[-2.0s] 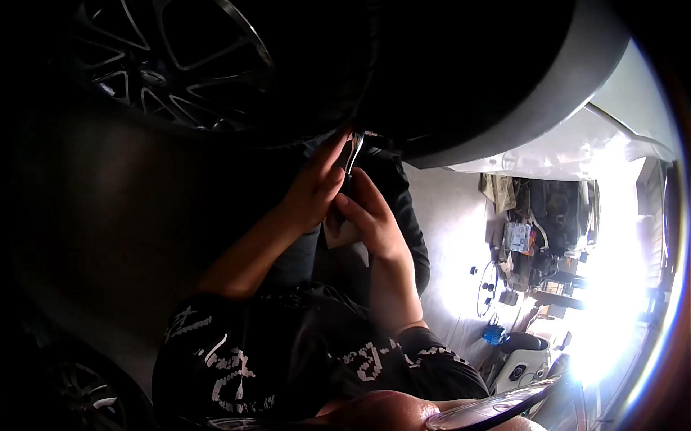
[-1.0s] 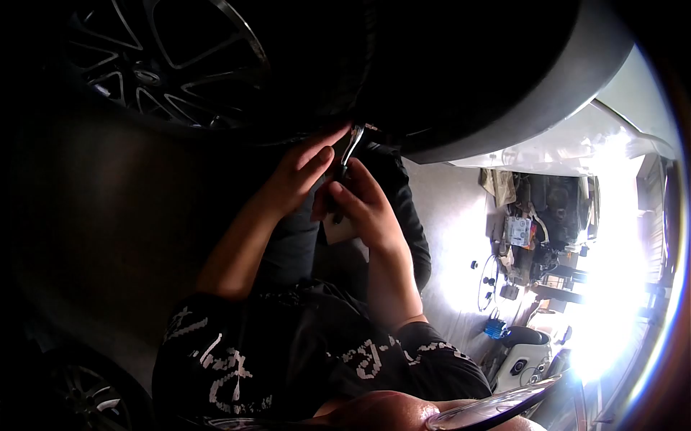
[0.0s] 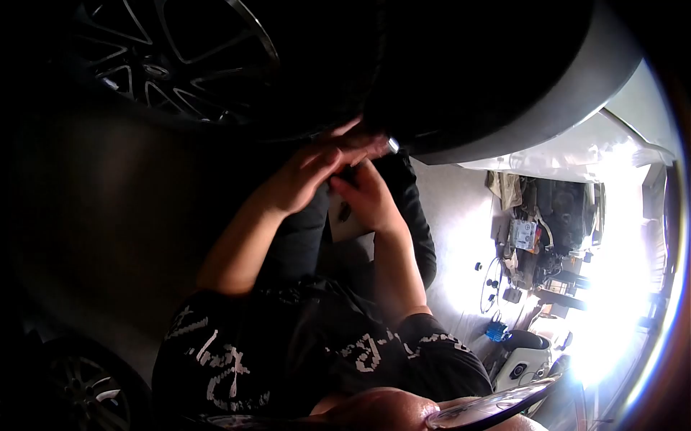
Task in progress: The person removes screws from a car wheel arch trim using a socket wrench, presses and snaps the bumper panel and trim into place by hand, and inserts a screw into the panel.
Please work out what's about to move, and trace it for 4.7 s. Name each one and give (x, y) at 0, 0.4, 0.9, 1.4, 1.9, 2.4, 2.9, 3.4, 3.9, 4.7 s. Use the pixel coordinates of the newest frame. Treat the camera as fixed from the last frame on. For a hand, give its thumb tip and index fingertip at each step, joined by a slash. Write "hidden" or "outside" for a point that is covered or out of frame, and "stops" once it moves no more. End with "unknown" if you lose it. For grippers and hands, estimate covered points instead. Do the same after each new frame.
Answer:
ratchet socket wrench: (362, 153) (361, 161) (302, 180) (401, 257) (432, 261) (429, 248) (452, 264) (450, 267) (457, 269) (468, 258)
gray wheel arch trim: hidden hidden hidden (507, 167) (507, 167) (507, 167) (507, 167) (507, 167) (507, 167) outside
small metal screw: hidden hidden hidden hidden hidden hidden (452, 253) (446, 255) (459, 248) (471, 231)
left hand: (360, 169)/(381, 139) (369, 168)/(371, 152) (305, 187)/(312, 164) (374, 220)/(378, 212) (332, 235)/(332, 229) (364, 236)/(362, 230) (450, 256)/(454, 248) (442, 258)/(449, 250) (459, 249)/(457, 244) (476, 104)/(480, 62)
right hand: (339, 184)/(338, 159) (356, 189)/(354, 169) (344, 228)/(340, 214) (414, 236)/(403, 235) (438, 245)/(434, 246) (429, 238)/(427, 238) (450, 262)/(450, 257) (447, 267)/(449, 261) (470, 252)/(458, 255) (486, 243)/(473, 239)

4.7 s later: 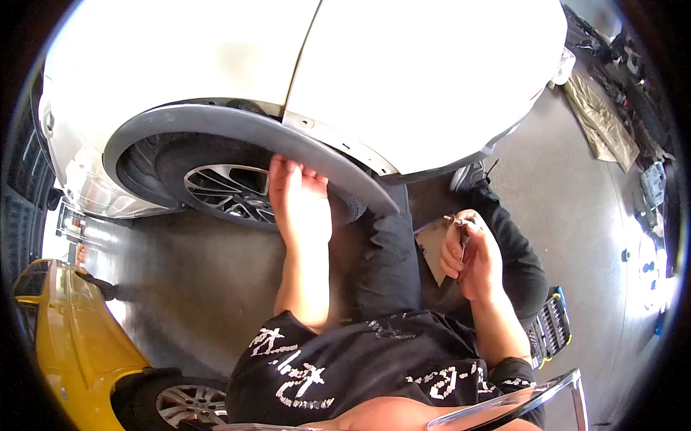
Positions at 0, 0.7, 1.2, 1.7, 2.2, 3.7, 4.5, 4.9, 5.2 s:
ratchet socket wrench: (461, 244) (401, 236) (401, 253) (398, 259) (394, 251) (418, 195) (405, 208) (402, 215) (401, 222)
gray wheel arch trim: (238, 123) (224, 124) (216, 124) (234, 144) (242, 148) (247, 132) (227, 119) (251, 119) (264, 125)
small metal screw: (446, 218) (379, 265) (376, 287) hidden hidden (402, 199) (370, 200) (363, 211) (363, 220)
left hand: (301, 160)/(295, 141) (308, 134)/(300, 139) (302, 126)/(269, 105) (283, 128)/(269, 101) (267, 122)/(247, 99) (313, 161)/(319, 157) (204, 150)/(227, 119) (199, 139)/(215, 119) (201, 140)/(214, 121)
right hand: (475, 220)/(460, 224) (397, 234)/(371, 200) (395, 266)/(370, 212) (389, 276)/(363, 218) (387, 267)/(362, 208) (421, 184)/(412, 196) (384, 210)/(392, 197) (380, 218)/(389, 200) (375, 225)/(387, 210)

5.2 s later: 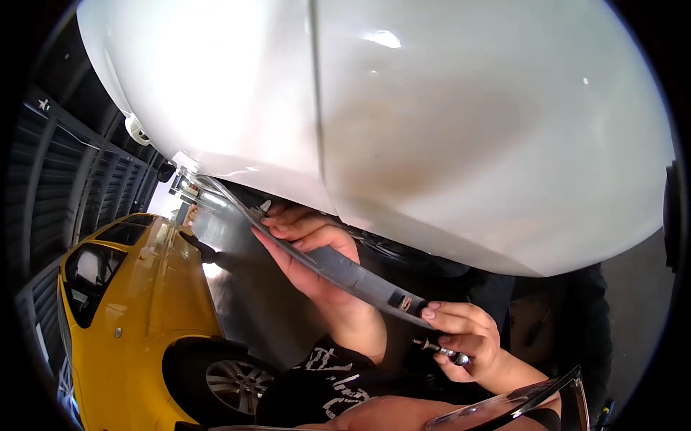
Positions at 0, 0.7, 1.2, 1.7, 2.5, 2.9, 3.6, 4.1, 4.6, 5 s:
ratchet socket wrench: (457, 358) (461, 363) (489, 325) (459, 305) (451, 328) (434, 361) (431, 353) (436, 295) (433, 287) (438, 284)
gray wheel arch trim: (297, 253) (303, 243) (325, 219) (325, 211) (332, 242) (325, 260) (318, 227) (340, 215) (329, 207) (326, 208)
small metal screw: (418, 343) (420, 352) (465, 309) (424, 270) (379, 248) (390, 252) hidden hidden hidden hidden
left hand: (253, 229)/(261, 217) (276, 234)/(287, 209) (370, 262)/(389, 264) (402, 278)/(421, 254) (378, 254)/(382, 233) (395, 252)/(401, 247) (377, 222)/(378, 190) (378, 216)/(381, 179) (366, 241)/(346, 214) (353, 250)/(357, 219)
right hand: (430, 348)/(448, 340) (431, 360)/(450, 348) (475, 318)/(481, 307) (430, 295)/(446, 283) (420, 316)/(433, 313) (408, 354)/(421, 349) (408, 347)/(424, 342) (438, 278)/(432, 255) (435, 274)/(430, 250) (444, 275)/(437, 253)

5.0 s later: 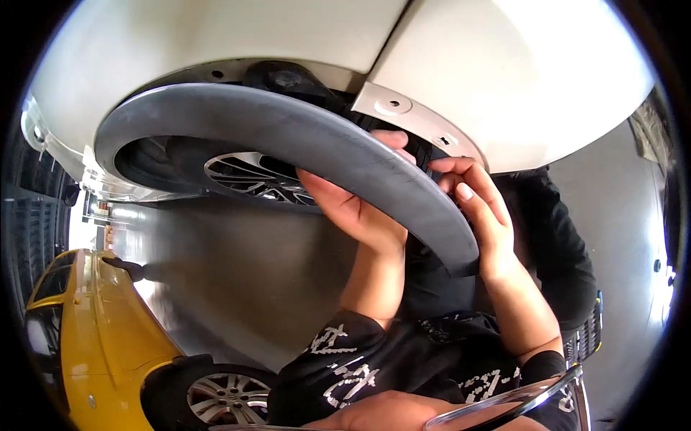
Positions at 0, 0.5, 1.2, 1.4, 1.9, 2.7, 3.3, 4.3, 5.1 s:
ratchet socket wrench: (453, 198) (458, 206) (456, 209) (456, 209) (455, 214) (450, 248) (457, 236) (456, 246) hidden
gray wheel arch trim: (286, 129) (299, 143) (293, 141) (289, 139) (285, 145) (258, 175) (255, 147) (261, 163) (270, 168)
small metal screw: hidden (394, 119) (381, 113) (388, 115) (380, 120) (392, 153) (386, 128) (377, 140) (392, 137)
left hand: (356, 171)/(340, 131) (367, 132)/(356, 116) (390, 121)/(366, 113) (390, 119)/(366, 112) (385, 129)/(360, 123) (386, 174)/(345, 165) (384, 143)/(360, 135) (388, 161)/(351, 147) (388, 155)/(361, 137)
right hand: (462, 184)/(437, 164) (465, 190)/(440, 170) (462, 192)/(437, 171) (459, 188)/(435, 169) (459, 194)/(434, 172) (463, 244)/(433, 230) (469, 223)/(448, 211) (464, 224)/(457, 207) (467, 230)/(458, 209)

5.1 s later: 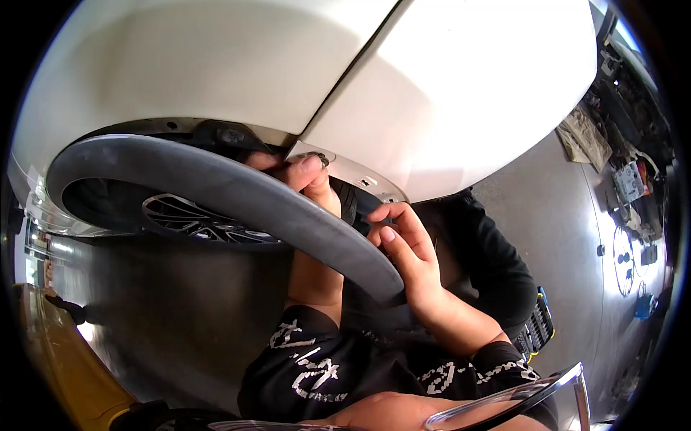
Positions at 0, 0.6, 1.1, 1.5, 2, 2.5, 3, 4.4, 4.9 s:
ratchet socket wrench: hidden hidden hidden hidden hidden hidden (391, 223) (328, 220) (336, 230)
gray wheel arch trim: (229, 187) (226, 188) (233, 187) (238, 187) (241, 176) (244, 179) (246, 174) (246, 189) (248, 196)
left hand: (319, 169)/(301, 158) (317, 168)/(297, 163) (328, 164)/(307, 162) (322, 166)/(304, 165) (330, 164)/(309, 159) (306, 158)/(295, 155) (372, 232)/(371, 216) (311, 235)/(297, 189) (334, 248)/(293, 190)
right hand: (383, 229)/(375, 215) (379, 232)/(367, 221) (383, 234)/(371, 223) (380, 231)/(368, 221) (382, 234)/(371, 224) (379, 232)/(366, 224) (390, 228)/(386, 212) (382, 310)/(379, 295) (381, 324)/(378, 303)

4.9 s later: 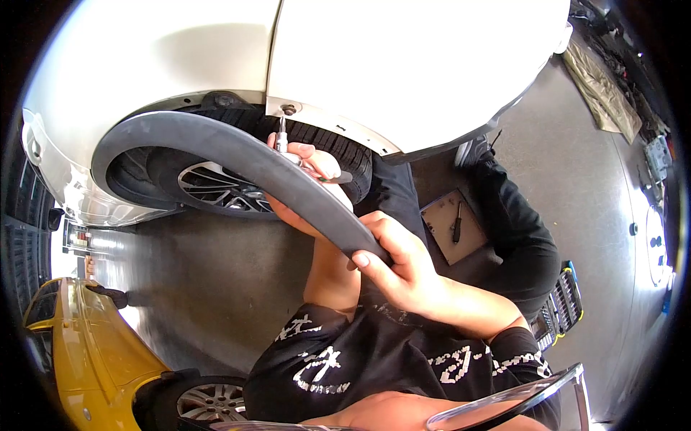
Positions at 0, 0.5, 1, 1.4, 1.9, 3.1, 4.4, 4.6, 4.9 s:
ratchet socket wrench: (304, 168) (308, 165) (306, 167) (312, 169) (288, 152) (280, 147) (311, 171) (301, 154) (305, 168)
gray wheel arch trim: (232, 145) (229, 143) (225, 142) (230, 144) (236, 150) (236, 155) (242, 161) (250, 167) (274, 182)
left hand: (299, 181)/(270, 139) (276, 177)/(274, 133) (309, 174)/(276, 132) (314, 158)/(282, 124) (298, 153)/(274, 128) (290, 144)/(268, 127) (316, 148)/(313, 143) (314, 143)/(290, 132) (316, 147)/(302, 140)
right hand: (353, 260)/(353, 240) (355, 257)/(353, 238) (358, 259)/(358, 241) (364, 267)/(372, 248) (378, 275)/(384, 255) (379, 287)/(388, 268) (380, 292)/(392, 273) (382, 296)/(391, 277) (386, 302)/(395, 282)

